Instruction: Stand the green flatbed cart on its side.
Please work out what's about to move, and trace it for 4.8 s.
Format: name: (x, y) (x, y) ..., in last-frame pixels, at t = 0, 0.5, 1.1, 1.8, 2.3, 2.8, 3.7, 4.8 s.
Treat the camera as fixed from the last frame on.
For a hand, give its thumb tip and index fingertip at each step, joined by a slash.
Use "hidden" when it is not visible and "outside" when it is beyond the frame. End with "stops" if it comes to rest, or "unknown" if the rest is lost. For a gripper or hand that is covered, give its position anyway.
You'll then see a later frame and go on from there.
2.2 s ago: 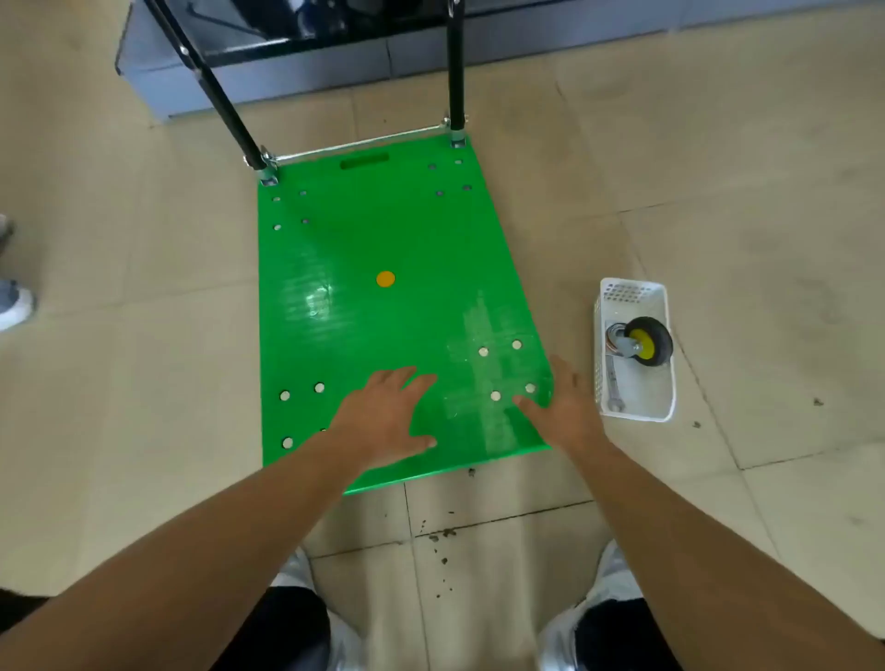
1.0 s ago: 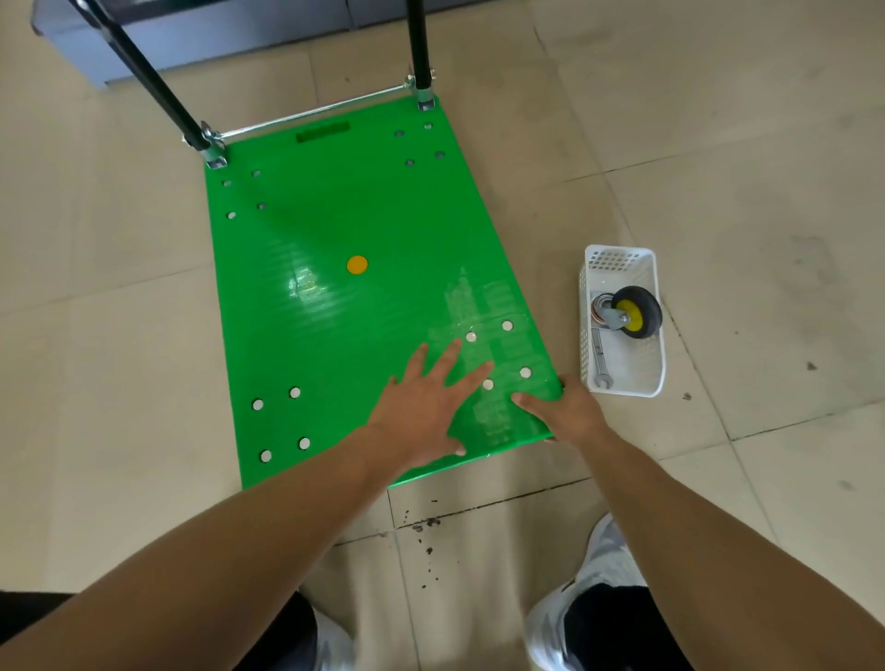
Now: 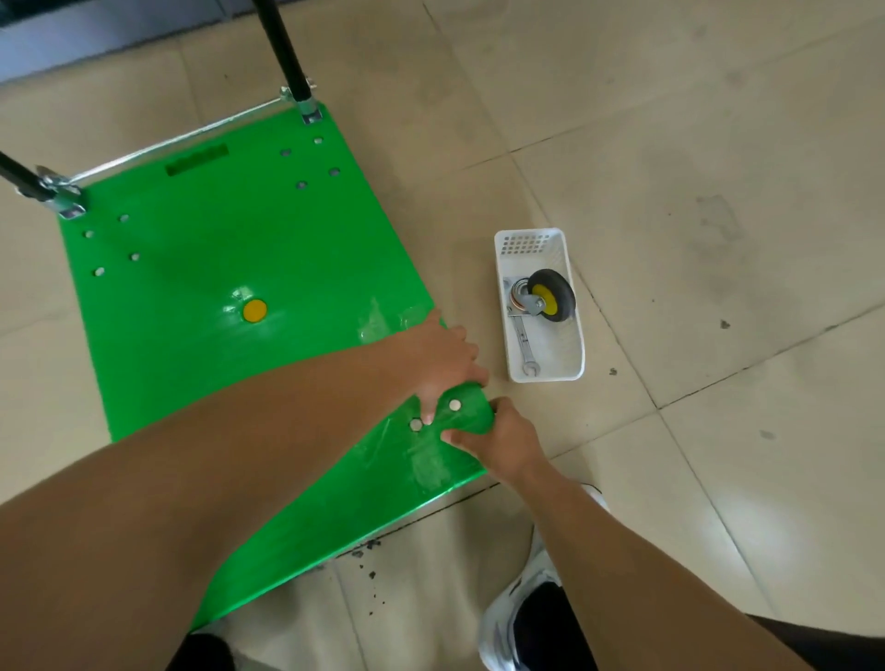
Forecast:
green flatbed cart: (270, 332) (277, 335) (265, 343) (231, 369) (203, 371) (201, 356) (206, 315) (166, 331)
left hand: (424, 425)/(481, 379) (432, 418)/(484, 373) (432, 413)/(490, 354) (406, 423)/(469, 351) (382, 430)/(454, 356) (376, 432)/(454, 366) (360, 414)/(452, 341) (330, 429)/(407, 345)
right hand: (444, 433)/(481, 414) (454, 422)/(492, 406) (459, 416)/(502, 396) (433, 426)/(485, 401) (409, 437)/(464, 415) (406, 444)/(463, 427) (389, 427)/(459, 396) (360, 446)/(423, 420)

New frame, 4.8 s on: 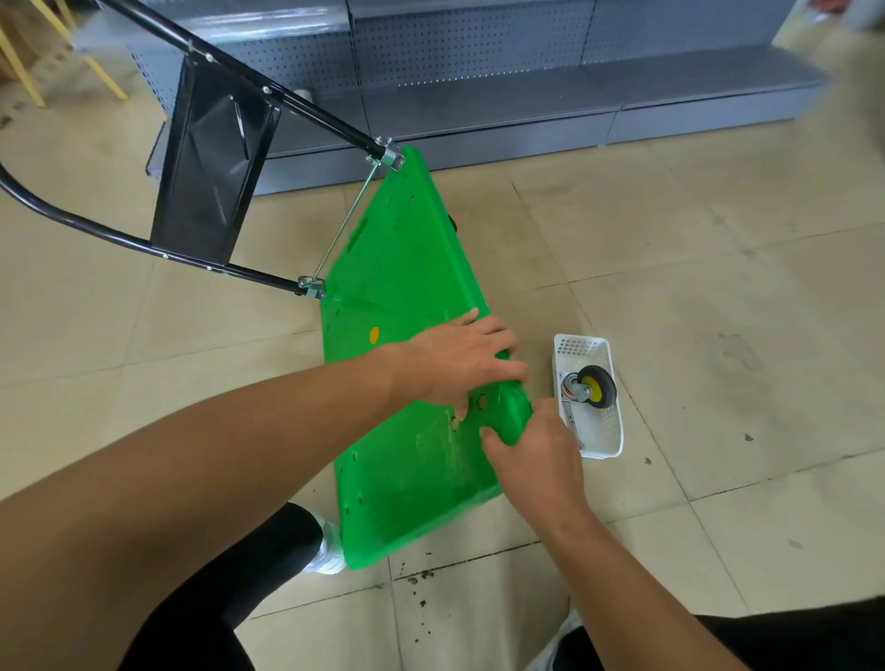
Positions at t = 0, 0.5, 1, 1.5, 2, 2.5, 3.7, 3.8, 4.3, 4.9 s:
green flatbed cart: (397, 339) (395, 344) (396, 347) (393, 350) (380, 349) (343, 342) (249, 366) (245, 365) (256, 354) (285, 337)
left hand: (457, 421)/(514, 374) (455, 432)/(514, 384) (456, 435)/(515, 385) (446, 448)/(515, 398) (414, 456)/(471, 406) (367, 460)/(417, 404) (245, 395)/(285, 342) (250, 371)/(265, 310) (297, 339)/(276, 260) (311, 330)/(303, 265)
right hand: (484, 424)/(522, 417) (483, 436)/(524, 430) (487, 441)/(525, 431) (479, 459)/(515, 452) (442, 481)/(477, 450) (375, 491)/(417, 410) (222, 547)/(265, 411) (218, 558)/(261, 411) (257, 613)/(273, 427) (312, 574)/(302, 427)

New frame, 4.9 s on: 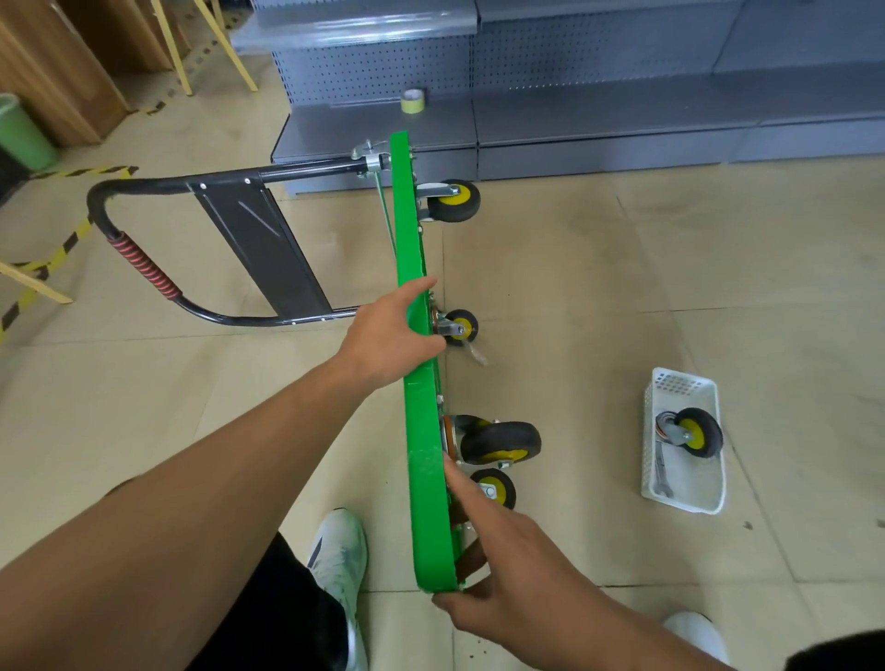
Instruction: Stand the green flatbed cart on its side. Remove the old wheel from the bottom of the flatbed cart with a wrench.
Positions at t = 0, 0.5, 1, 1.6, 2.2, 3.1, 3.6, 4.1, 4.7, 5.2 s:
green flatbed cart: (419, 346) (449, 337) (475, 333) (537, 341) (575, 329) (569, 332) (579, 353) (582, 325) (589, 323) (605, 323)
left hand: (435, 339)/(435, 275) (466, 331)/(467, 269) (493, 327)/(495, 271) (547, 335)/(558, 272) (585, 314)/(582, 257) (594, 329)/(591, 259) (611, 404)/(628, 345) (661, 375)/(664, 347) (701, 359)/(708, 334) (703, 375)/(707, 348)
right hand: (428, 589)/(434, 442) (466, 571)/(474, 428) (505, 567)/(512, 430) (531, 581)/(549, 444) (575, 556)/(590, 422) (634, 547)/(631, 441) (673, 462)/(675, 403) (697, 434)/(697, 406) (676, 441)/(687, 421) (662, 464)/(672, 452)

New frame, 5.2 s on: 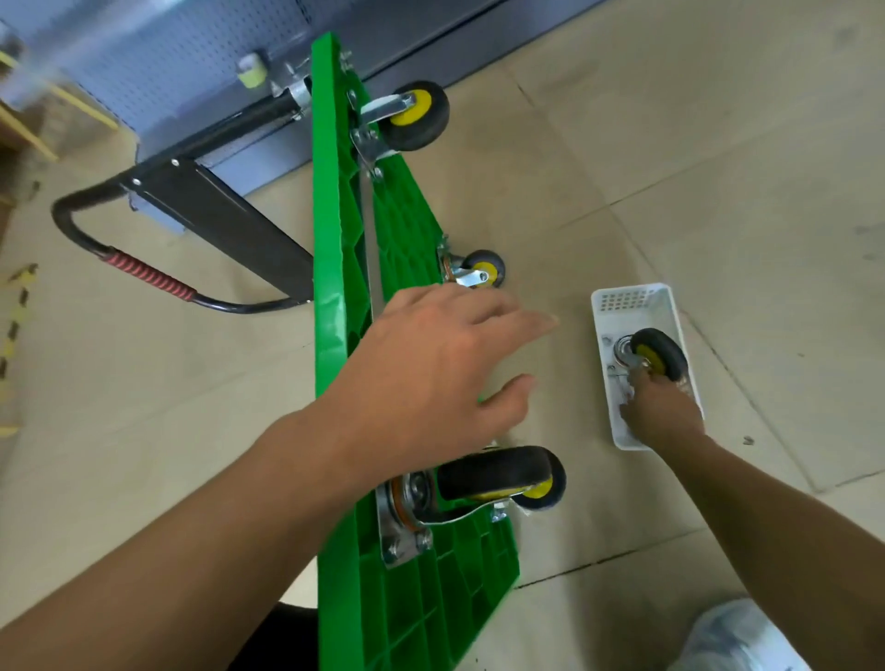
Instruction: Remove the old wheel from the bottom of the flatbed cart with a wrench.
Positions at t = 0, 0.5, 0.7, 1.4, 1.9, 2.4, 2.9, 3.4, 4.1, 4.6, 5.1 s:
green flatbed cart: (373, 346) (384, 344) (382, 347) (367, 364) (328, 370) (302, 404) (293, 401) (290, 400) (297, 394) (296, 393) (307, 383)
silver wrench: (624, 386) (624, 386) (627, 395) (632, 389) (631, 349) (520, 367) (416, 417) (368, 505) (366, 497) hidden hidden
left hand: (527, 375)/(542, 318) (528, 378)/(543, 329) (521, 377)/(538, 330) (505, 391)/(526, 336) (454, 417)/(483, 347) (371, 486)/(381, 365) (344, 511)/(345, 370) (344, 519)/(342, 362) (346, 517)/(349, 361) (344, 519)/(351, 361) (343, 521)/(338, 367)
right hand: (624, 403)/(636, 383) (631, 415)/(639, 392) (621, 422)/(641, 402) (640, 400)/(645, 398) (663, 372)/(660, 370) (549, 407)/(551, 386) (433, 429)/(417, 421) (378, 530)/(364, 507) (400, 614)/(374, 573) outside/(335, 597) outside/(338, 599)

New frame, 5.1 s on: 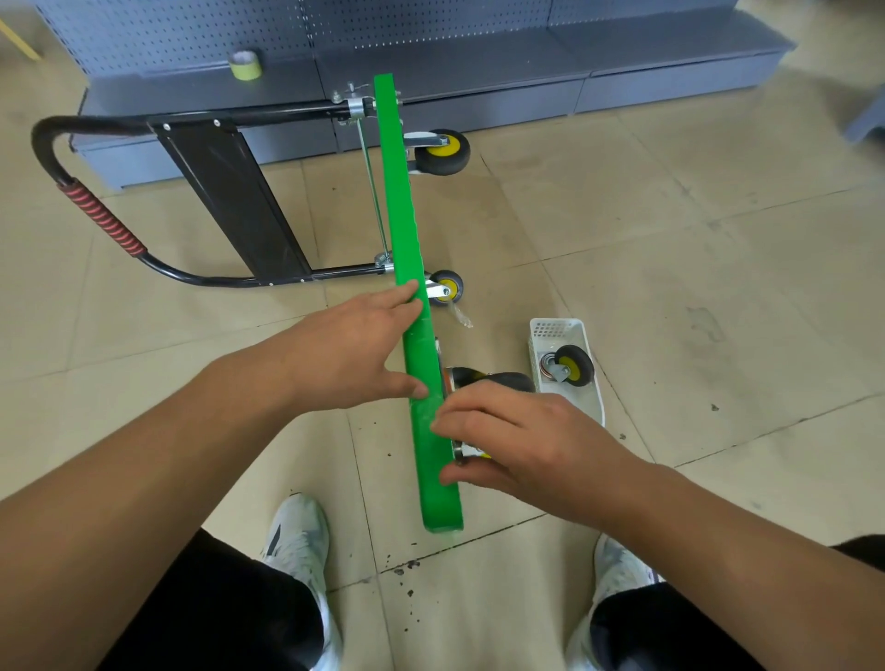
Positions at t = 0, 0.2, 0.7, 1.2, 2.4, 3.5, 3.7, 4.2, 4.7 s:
silver wrench: hidden hidden (434, 275) (434, 279) (438, 286) (444, 319) (445, 325) (446, 318) (442, 300)
right hand: (444, 459)/(445, 422) (437, 402)/(438, 349) (425, 237)/(423, 221) (417, 216)/(422, 236) (428, 208)/(427, 233) (432, 284)/(435, 299) (430, 291)/(429, 305) (441, 278)/(442, 293) (440, 253)/(436, 270)

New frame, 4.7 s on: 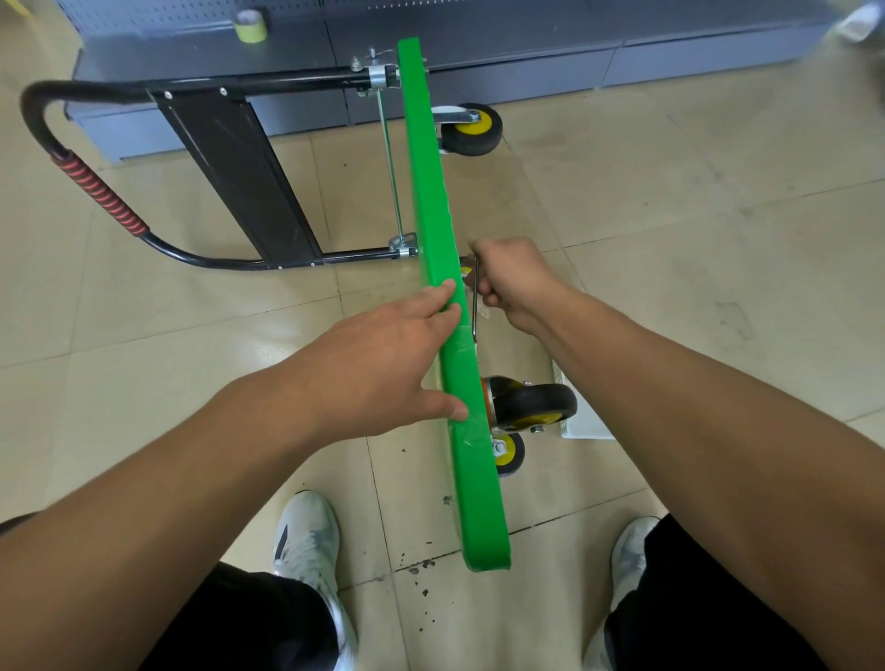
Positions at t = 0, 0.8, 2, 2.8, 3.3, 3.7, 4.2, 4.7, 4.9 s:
silver wrench: (474, 299) (487, 307) (506, 290) (494, 315) (481, 319) (473, 321) (470, 306) (469, 294) (469, 277)
right hand: (474, 246)/(469, 266) (492, 269)/(483, 243) (497, 277)/(509, 221) (510, 255)/(509, 270) (479, 278)/(484, 292) (465, 281)/(471, 294) (468, 257)/(462, 277) (468, 252)/(455, 269) (467, 233)/(455, 242)

